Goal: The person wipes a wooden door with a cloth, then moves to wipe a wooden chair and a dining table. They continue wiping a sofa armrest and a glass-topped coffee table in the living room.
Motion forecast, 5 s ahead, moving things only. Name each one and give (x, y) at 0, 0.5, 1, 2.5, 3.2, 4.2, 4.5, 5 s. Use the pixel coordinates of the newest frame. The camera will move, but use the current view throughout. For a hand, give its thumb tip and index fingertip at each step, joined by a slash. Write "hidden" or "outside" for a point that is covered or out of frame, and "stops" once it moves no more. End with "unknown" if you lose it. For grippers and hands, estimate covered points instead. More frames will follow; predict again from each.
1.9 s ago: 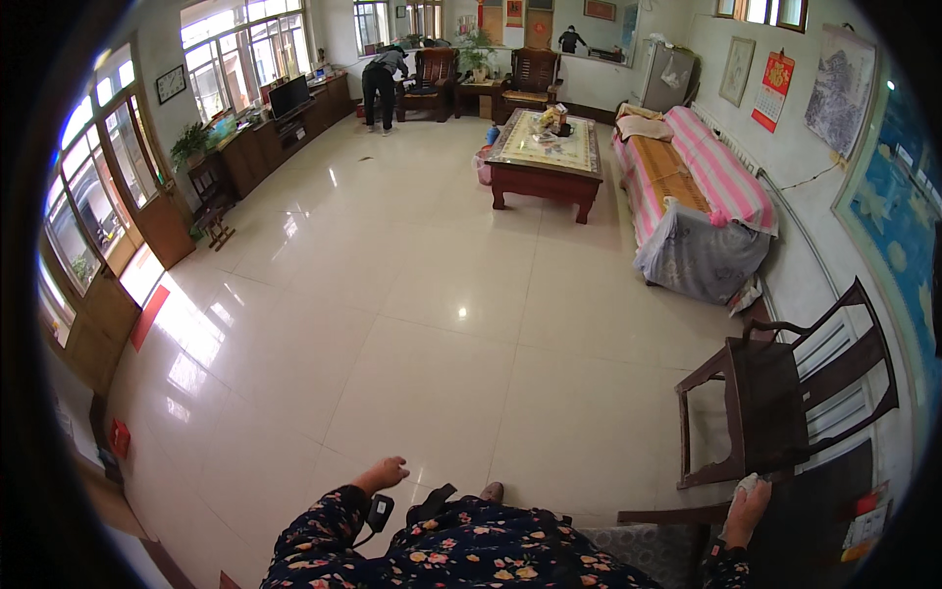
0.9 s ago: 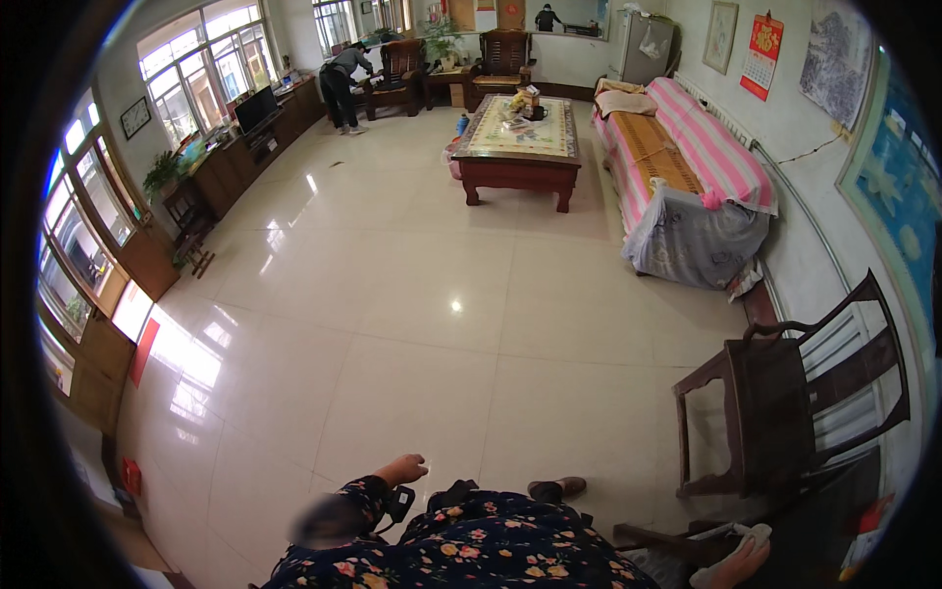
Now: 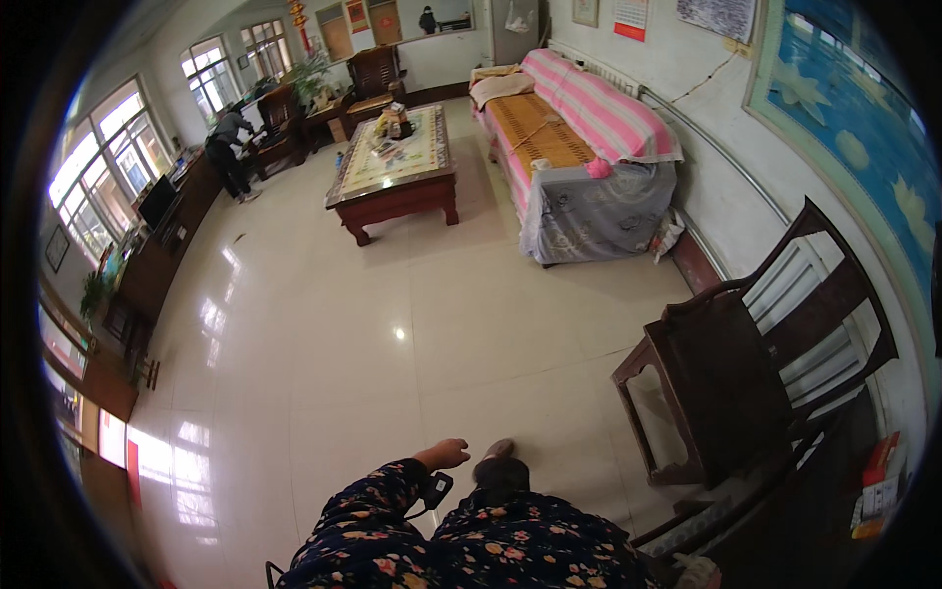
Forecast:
beige cleaning cloth: (692, 567) (824, 557) (781, 525) (814, 569) (822, 461) (855, 377) (851, 438) (834, 531)
left hand: (467, 457)/(463, 449) (475, 394)/(476, 390) (544, 349)/(547, 347) (616, 331)/(617, 328) (631, 325)/(627, 325) (564, 339)/(561, 334) (586, 337)/(589, 331) (574, 330)/(577, 326)
right hand: (707, 563)/(719, 557) (816, 571)/(836, 565) (780, 531)/(794, 528) (814, 555)/(817, 560) (798, 454)/(816, 455) (844, 372)/(850, 368) (837, 442)/(844, 438) (830, 523)/(838, 527)

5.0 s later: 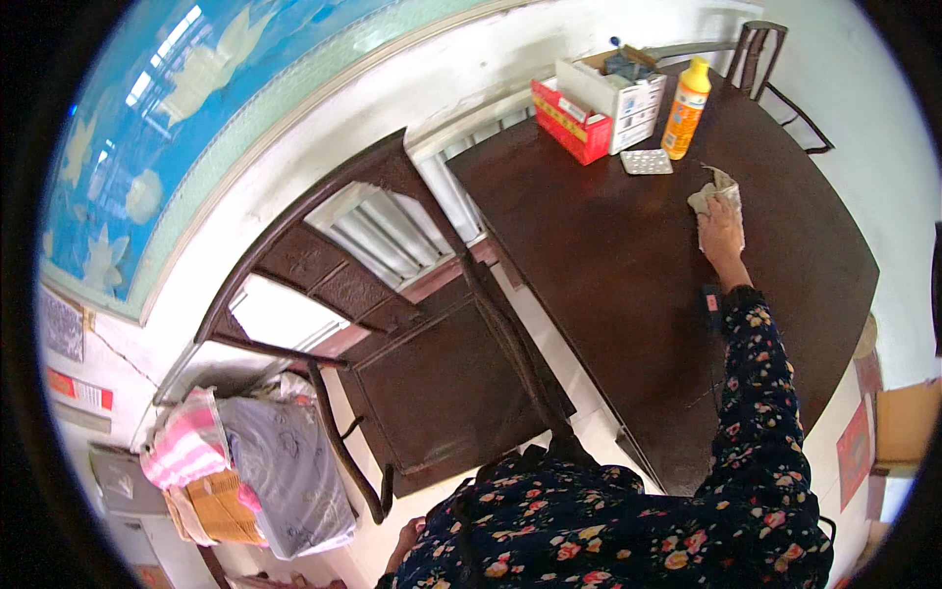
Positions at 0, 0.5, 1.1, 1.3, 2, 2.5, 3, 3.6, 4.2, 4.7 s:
beige cleaning cloth: (717, 205) (690, 268) (671, 401) (633, 344) (502, 163) (566, 230) (670, 367) (722, 412) (641, 305) (755, 370)
left hand: (428, 523)/(424, 516) (372, 480)/(350, 474) (385, 469)/(376, 469) (383, 472)/(369, 473) (379, 467)/(365, 476) (387, 461)/(368, 460) (386, 451)/(365, 449) (389, 437)/(372, 429) (391, 442)/(374, 433) (392, 442)/(376, 436)
right hand: (703, 215)/(711, 196) (672, 292)/(683, 264) (646, 442)/(656, 402) (615, 390)/(619, 346) (501, 182)/(505, 177) (572, 254)/(554, 217) (661, 408)/(663, 371) (730, 439)/(738, 419) (635, 335)/(635, 314) (742, 379)/(757, 362)

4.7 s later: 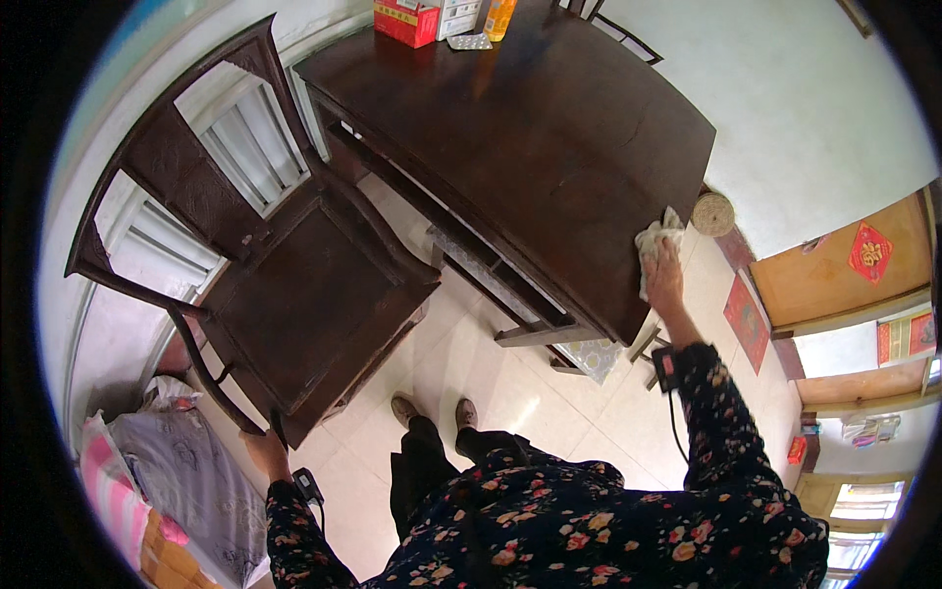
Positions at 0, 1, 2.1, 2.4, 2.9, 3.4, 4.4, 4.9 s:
beige cleaning cloth: (658, 246) (665, 212) (500, 71) (311, 102) (328, 167) (425, 259) (316, 148) (294, 196)
left hand: (266, 430)/(246, 429) (273, 434)/(254, 433) (262, 435)/(252, 435) (260, 432)/(248, 435) (257, 426)/(245, 429) (255, 409)/(243, 415) (266, 426)/(252, 429) (266, 431)/(251, 433)
right hand: (646, 257)/(658, 238) (651, 218)/(650, 210) (490, 78)/(493, 74) (303, 129)/(305, 120) (323, 175)/(331, 155) (429, 274)/(440, 245) (308, 172)/(308, 173) (299, 208)/(292, 195)

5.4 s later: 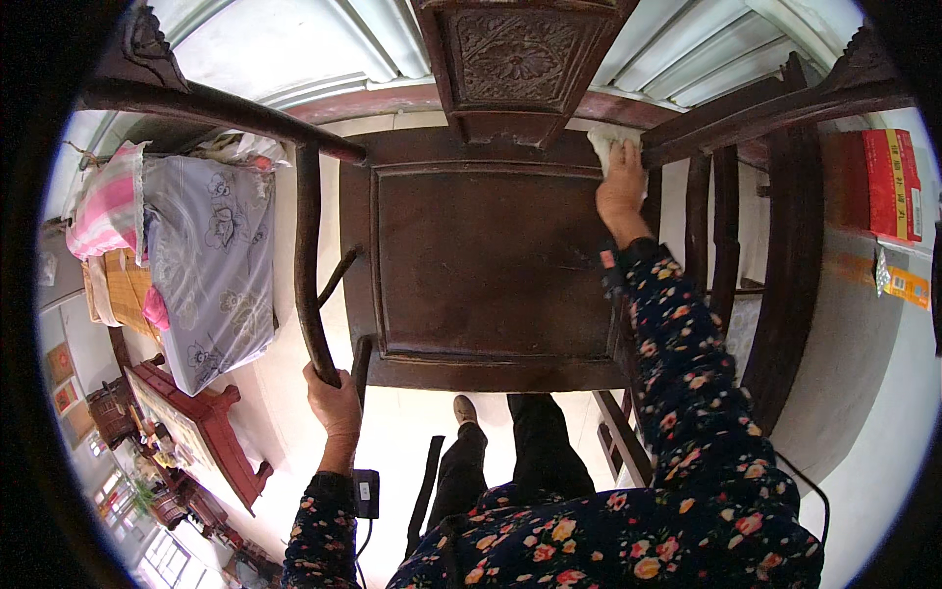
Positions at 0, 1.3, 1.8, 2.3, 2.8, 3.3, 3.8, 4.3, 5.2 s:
beige cleaning cloth: (609, 146) (644, 270) (497, 346) (599, 348) (439, 315) (621, 235) (534, 177) (439, 141) (375, 179)
left hand: (338, 372)/(319, 362) (349, 353)/(329, 343) (342, 340)/(325, 331) (336, 340)/(316, 329) (337, 350)/(319, 342) (350, 361)/(332, 352) (338, 287)/(313, 255) (344, 285)/(320, 255) (346, 287)/(324, 258)
right hand: (614, 168)/(613, 145) (623, 297)/(649, 283) (517, 367)/(516, 348) (585, 384)/(598, 367) (438, 362)/(437, 347) (584, 244)/(603, 235) (553, 201)/(562, 195) (434, 161)/(437, 151) (369, 214)/(359, 203)

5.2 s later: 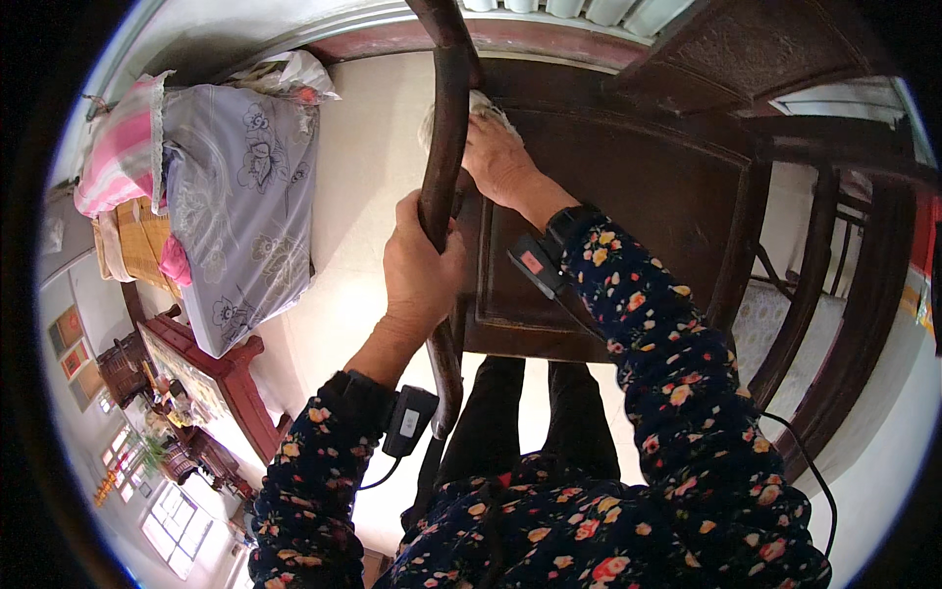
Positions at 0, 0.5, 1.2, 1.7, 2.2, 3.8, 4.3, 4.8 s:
beige cleaning cloth: (474, 115) (476, 198) (489, 173) (478, 260) (506, 301) (797, 314) (826, 175) (822, 233)
left hand: (451, 235)/(425, 198) (449, 222)/(423, 188) (453, 215)/(428, 183) (449, 203)/(425, 177) (446, 190)/(421, 168) (413, 182)/(400, 163) (413, 225)/(404, 208) (411, 208)/(397, 188)
right hand: (463, 153)/(452, 140) (468, 256)/(458, 238) (510, 210)/(507, 189) (463, 288)/(457, 279) (500, 341)/(491, 328) (778, 324)/(805, 311) (809, 188)/(827, 163) (805, 264)/(821, 228)

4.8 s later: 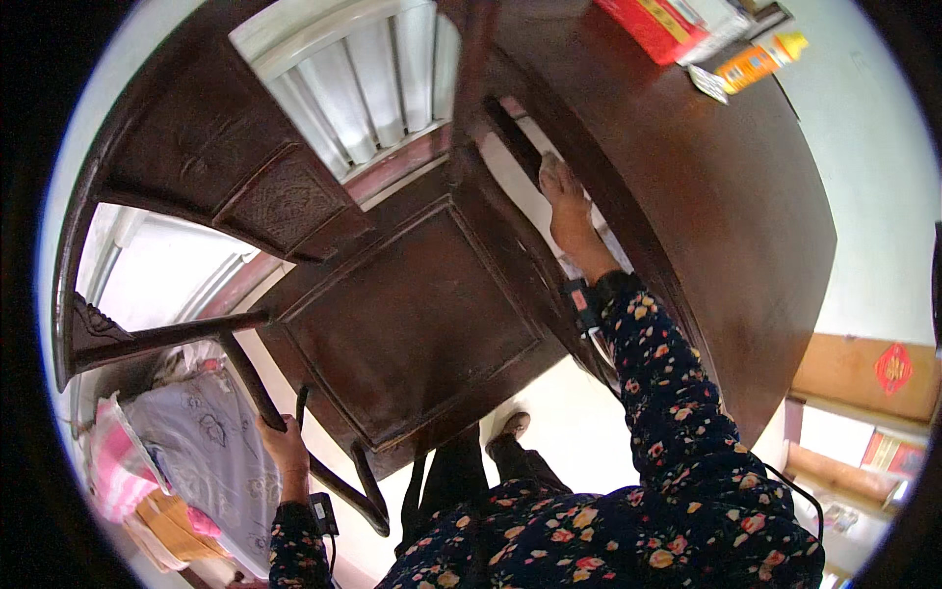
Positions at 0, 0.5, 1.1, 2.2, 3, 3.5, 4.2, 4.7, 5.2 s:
beige cleaning cloth: (552, 169) (660, 365) (798, 390) (756, 166) (769, 185) (788, 231) (719, 364) (368, 522) (225, 485)
left hand: (284, 417)/(271, 411) (278, 414)/(254, 397) (379, 459)/(362, 439) (390, 464)/(378, 451) (448, 492)/(437, 483) (518, 537)/(512, 533) (478, 557)/(472, 551) (479, 566)/(474, 563) (465, 557)/(462, 556)
right hand: (564, 206)/(545, 168) (641, 376)/(650, 346) (782, 411)/(809, 394) (733, 166)/(744, 154) (766, 194)/(759, 175) (777, 235)/(775, 223) (691, 365)/(691, 347) (383, 534)/(362, 510) (205, 475)/(195, 470)

